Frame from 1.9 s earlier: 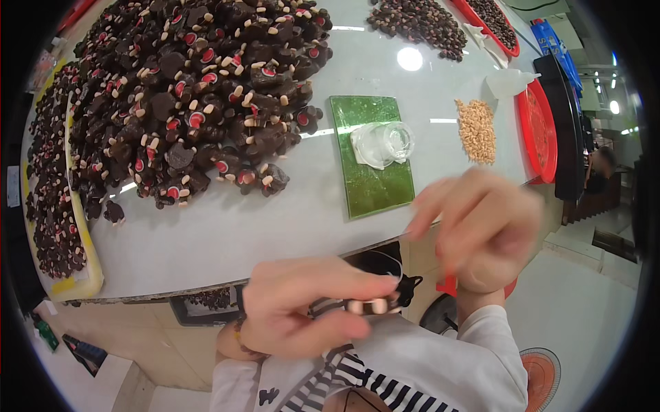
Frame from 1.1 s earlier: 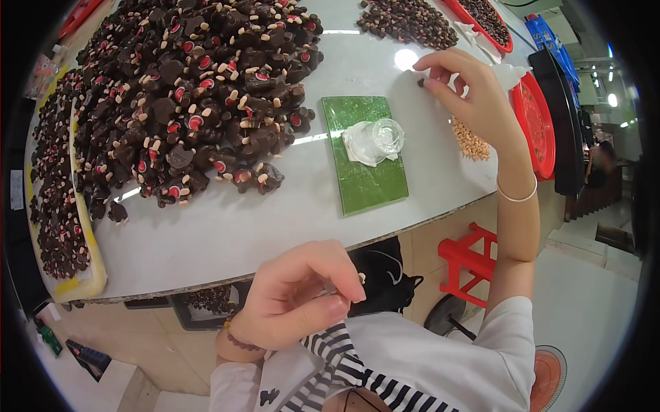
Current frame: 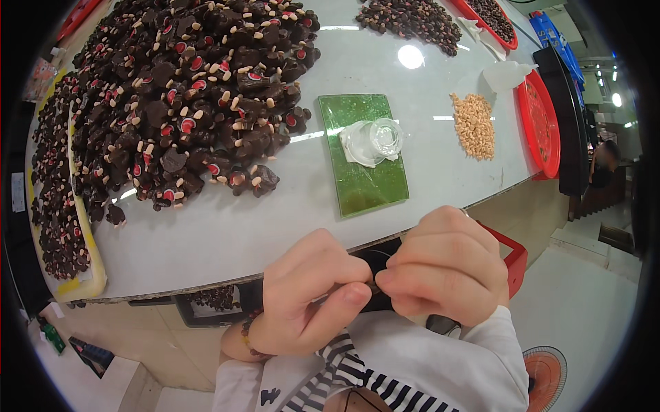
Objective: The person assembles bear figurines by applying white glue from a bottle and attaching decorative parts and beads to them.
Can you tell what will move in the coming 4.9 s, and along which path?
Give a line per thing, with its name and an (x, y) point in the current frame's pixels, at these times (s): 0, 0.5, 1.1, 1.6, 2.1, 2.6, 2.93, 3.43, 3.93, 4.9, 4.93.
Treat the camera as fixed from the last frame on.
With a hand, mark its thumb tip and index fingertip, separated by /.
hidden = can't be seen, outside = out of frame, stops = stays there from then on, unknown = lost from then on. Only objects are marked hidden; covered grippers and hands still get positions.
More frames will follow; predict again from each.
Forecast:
brown bear figurine: (353, 283) (334, 280) (370, 286) (355, 279) hidden hidden hidden hidden hidden hidden hidden
brown bear figurine: (263, 180) (263, 180) (263, 180) (263, 180) (263, 180) (276, 213) (290, 284) (296, 310) (291, 333) (317, 316) (321, 315)
white glue bottle: (505, 76) (505, 76) (505, 76) (505, 76) (505, 76) (515, 79) (460, 128) (464, 110) (456, 106) (513, 84) (513, 84)
small dark brown part: hidden (400, 140) (392, 288) hidden hidden hidden hidden hidden hidden hidden hidden
left hand: (367, 286)/(366, 277) (334, 300)/(328, 256) (375, 351)/(363, 263) (359, 295)/(359, 266) (160, 221)/(108, 205) (278, 220)/(250, 214) (281, 288)/(262, 276) (293, 322)/(271, 288) (288, 361)/(307, 320) (313, 329)/(319, 305) (315, 328)/(323, 304)
right hand: (393, 286)/(394, 265) (420, 148)/(423, 138) (397, 281)/(397, 290) (391, 271)/(388, 274) (533, 131)/(558, 119) (505, 80)/(511, 75) (462, 132)/(455, 95) (478, 114)/(443, 81) (476, 110)/(438, 78) (512, 161)/(520, 151) (507, 164)/(514, 154)

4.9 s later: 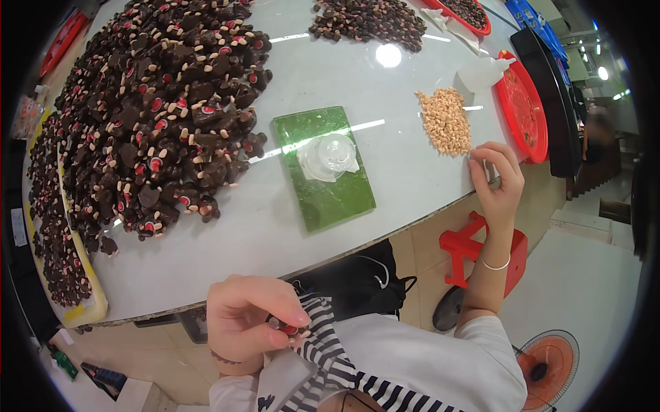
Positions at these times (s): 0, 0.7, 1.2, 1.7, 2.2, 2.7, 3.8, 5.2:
brown bear figurine: (288, 328) (304, 335) (274, 332) (302, 306) (321, 311) (294, 319) (319, 313) (305, 294)
small dark brown part: hidden hidden hidden hidden hidden hidden (392, 63) (370, 187)
small beige bead: hidden (408, 182) (344, 163) (344, 306) (344, 307) hidden hidden hidden
left hand: (283, 340)/(292, 317) (306, 348)/(319, 325) (274, 345)/(286, 319) (266, 301)/(314, 289) (297, 313)/(332, 300) (279, 326)/(303, 305) (321, 319)/(335, 292) (322, 294)/(320, 270)
right hand: (486, 155)/(493, 144) (419, 177)/(425, 166) (369, 164)/(365, 155) (332, 294)/(357, 298) (360, 277)/(361, 272) (415, 47)/(416, 39) (406, 58)/(401, 52) (381, 198)/(381, 190)

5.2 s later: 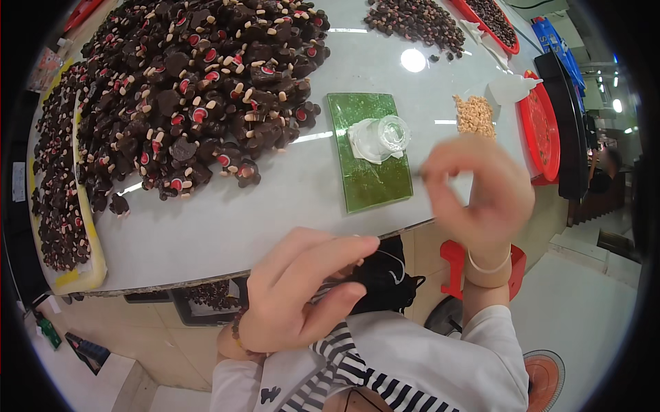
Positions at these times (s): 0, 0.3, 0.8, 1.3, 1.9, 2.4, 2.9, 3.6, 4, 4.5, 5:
brown bear figurine: (345, 271) (342, 287) (354, 272) (359, 277) (361, 280) hidden hidden hidden hidden hidden hidden
brown bear figurine: (119, 205) (119, 205) (119, 205) (119, 205) (119, 205) (119, 205) (111, 223) (235, 260) (368, 278) (359, 298) (335, 296)
small dark brown part: (419, 172) (405, 136) (394, 276) hidden hidden hidden hidden hidden hidden hidden hidden
small beige bead: hidden hidden hidden hidden hidden hidden hidden hidden (455, 230) (430, 155) (400, 145)
left hand: (361, 272)/(362, 247) (340, 298)/(353, 262) (358, 315)/(359, 241) (371, 295)/(368, 254) (376, 293)/(369, 262) (164, 274)/(137, 247) (122, 210)/(116, 211) (352, 327)/(355, 306) (385, 299)/(377, 260) (359, 311)/(379, 277) (334, 308)/(349, 277)
right hand: (426, 184)/(431, 174) (423, 146)/(427, 140) (421, 247)/(415, 250) (393, 284)/(391, 277) (396, 283)/(394, 274) (409, 259)/(414, 252) (489, 199)/(494, 190) (498, 168)/(502, 164) (452, 230)/(466, 220) (436, 162)/(445, 153) (420, 143)/(423, 130)

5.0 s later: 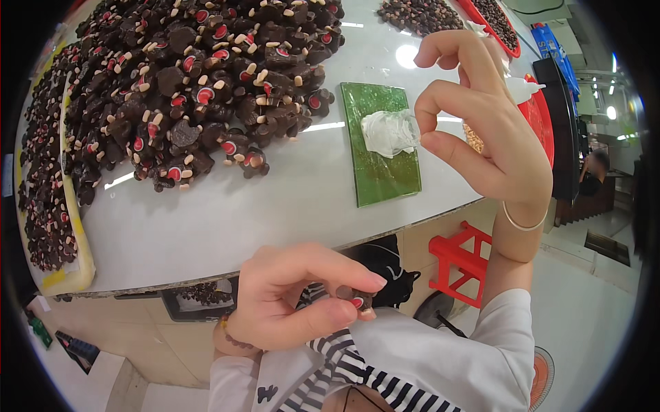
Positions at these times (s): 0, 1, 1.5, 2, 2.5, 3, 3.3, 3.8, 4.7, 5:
brown bear figurine: (355, 299) (376, 277) (370, 272) (365, 267) (372, 274) (380, 282) (376, 273) (371, 275) (378, 279) (50, 241)
small dark brown part: hidden hidden hidden (444, 192) (438, 200) (432, 207) (424, 129) (451, 198) hidden hidden
small beige bead: (419, 141) (395, 279) hidden hidden hidden hidden hidden hidden hidden hidden
left hand: (352, 311)/(368, 279) (359, 265)/(386, 253) (341, 335)/(371, 310) (382, 275)/(393, 258) (400, 276)/(393, 273) (402, 287)/(405, 279) (380, 283)/(393, 257) (375, 328)/(374, 243) (385, 296)/(383, 268) (66, 237)/(48, 223)
right hand: (437, 141)/(444, 129) (389, 266)/(416, 284) (487, 62)/(483, 53) (450, 181)/(452, 173) (415, 273)/(417, 267) (445, 211)/(444, 204) (438, 135)/(443, 127) (448, 179)/(456, 177) (415, 275)/(410, 280) (433, 243)/(435, 241)

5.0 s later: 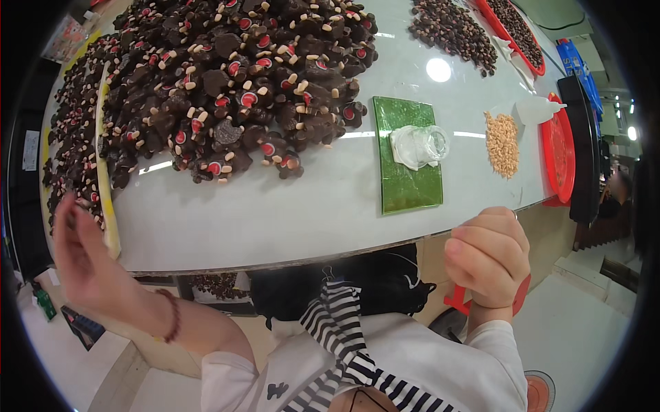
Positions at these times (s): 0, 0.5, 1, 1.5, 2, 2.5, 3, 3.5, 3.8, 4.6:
brown bear figurine: hidden hidden (290, 291) (324, 332) (346, 321) (367, 308) (387, 296) (377, 278) (395, 278) (393, 296)
small beige bead: hidden hidden hidden hidden (441, 281) (405, 298) (443, 156) (436, 228) (426, 282) (416, 302)
left hand: (99, 210)/(80, 195) (201, 186)/(184, 170) (299, 341)/(261, 239) (310, 393)/(358, 331) (410, 280)/(422, 265) (397, 285)/(396, 288) (399, 316)/(413, 279) (395, 300)/(382, 253) (406, 298)/(399, 255) (368, 322)/(393, 267)
right hand: (449, 250)/(450, 247) (522, 225)/(526, 224) (513, 183)/(517, 180) (517, 180)/(519, 177) (447, 267)/(460, 261) (412, 290)/(420, 289) (454, 157)/(463, 145) (440, 257)/(455, 247) (435, 292)/(434, 276) (529, 118)/(532, 106)

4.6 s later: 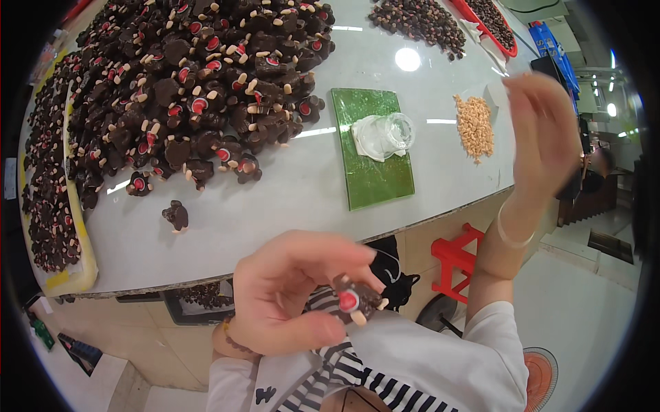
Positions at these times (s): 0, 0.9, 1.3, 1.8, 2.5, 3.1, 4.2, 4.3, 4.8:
brown bear figurine: (357, 300) hidden hidden (353, 275) (366, 281) (375, 275) hidden hidden hidden
brown bear figurine: (175, 215) (175, 215) (175, 215) (175, 215) (175, 215) (175, 215) (173, 217) (156, 234) (270, 314)
small dark brown part: hidden hidden hidden hidden (404, 135) (391, 274) hidden hidden hidden
left hand: (333, 328)/(354, 268) (369, 279)/(373, 275) (371, 280)/(369, 288) (378, 278)/(375, 258) (378, 308)/(368, 259) (386, 304)/(379, 252) (185, 216)/(163, 201) (181, 217)/(164, 212) (316, 336)/(293, 282)
right hand: (495, 94)/(497, 81) (380, 281)/(376, 271) (397, 277)/(397, 273) (427, 215)/(432, 205) (426, 145)/(428, 138) (406, 269)/(400, 272) (479, 197)/(487, 192) (506, 184)/(514, 177) (483, 166)/(485, 161)

